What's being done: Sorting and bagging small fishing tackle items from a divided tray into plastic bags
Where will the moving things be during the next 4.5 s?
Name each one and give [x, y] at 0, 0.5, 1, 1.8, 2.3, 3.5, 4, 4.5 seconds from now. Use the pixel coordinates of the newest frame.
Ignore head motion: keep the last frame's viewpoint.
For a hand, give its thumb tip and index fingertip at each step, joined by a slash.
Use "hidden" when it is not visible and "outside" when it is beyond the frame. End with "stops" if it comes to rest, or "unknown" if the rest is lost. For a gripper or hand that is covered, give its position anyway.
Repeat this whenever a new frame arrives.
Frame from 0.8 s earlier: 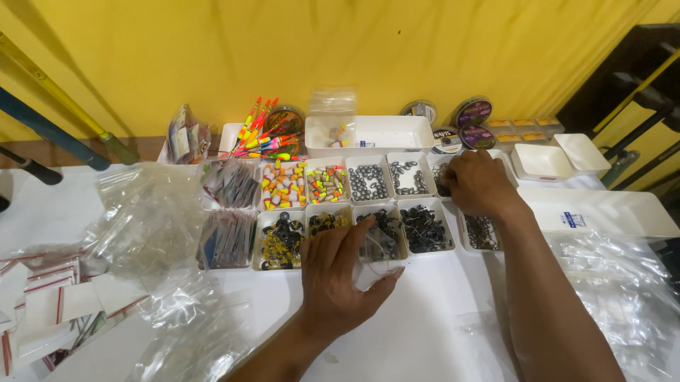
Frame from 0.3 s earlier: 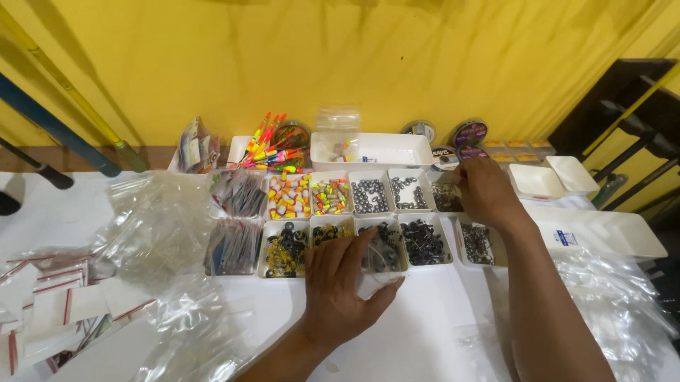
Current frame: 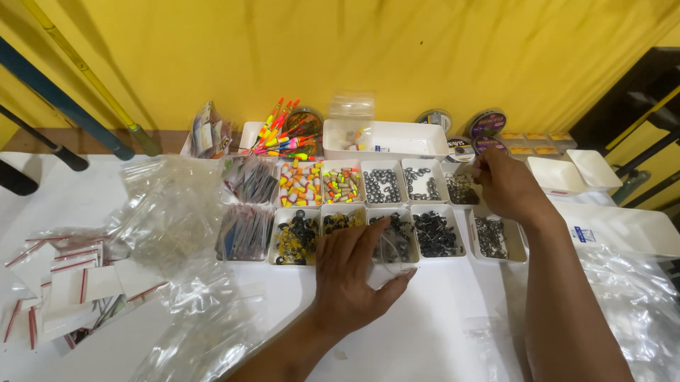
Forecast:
small clear zip bag with tackle: [389, 255] [391, 253] [391, 252] [383, 250] [381, 252] [361, 229] [349, 128] [346, 124]
pinch of small metal tackle: [474, 170] [470, 175] [468, 181] [425, 196] hidden hidden hidden hidden
left hand: [410, 269]/[386, 222] [410, 268]/[387, 223] [410, 268]/[386, 223] [407, 263]/[378, 218] [401, 265]/[370, 226] [351, 235]/[342, 228] [364, 243]/[335, 223] [415, 285]/[406, 275]
right hand: [484, 172]/[482, 174] [477, 173]/[474, 175] [475, 184]/[469, 178] [432, 195]/[430, 189] [392, 236]/[383, 240] [381, 228]/[383, 174] [393, 133]/[399, 129] [364, 124]/[369, 123]

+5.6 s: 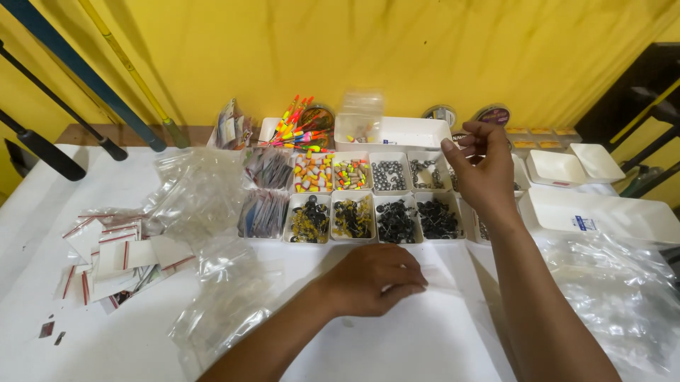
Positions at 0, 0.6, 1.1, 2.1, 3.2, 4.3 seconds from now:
empty clear zip bag: [438, 279] [380, 193] [389, 175] [376, 232] [378, 221] [374, 226]
left hand: [420, 285]/[424, 287] [345, 193]/[363, 191] [398, 230]/[382, 219] [398, 250]/[387, 207] [394, 244]/[398, 209] [367, 194]/[404, 210]
right hand: [448, 142]/[466, 128] [396, 215]/[392, 200] [422, 172]/[420, 175] [371, 237]/[405, 234] [385, 221]/[387, 198] [389, 211]/[396, 215]

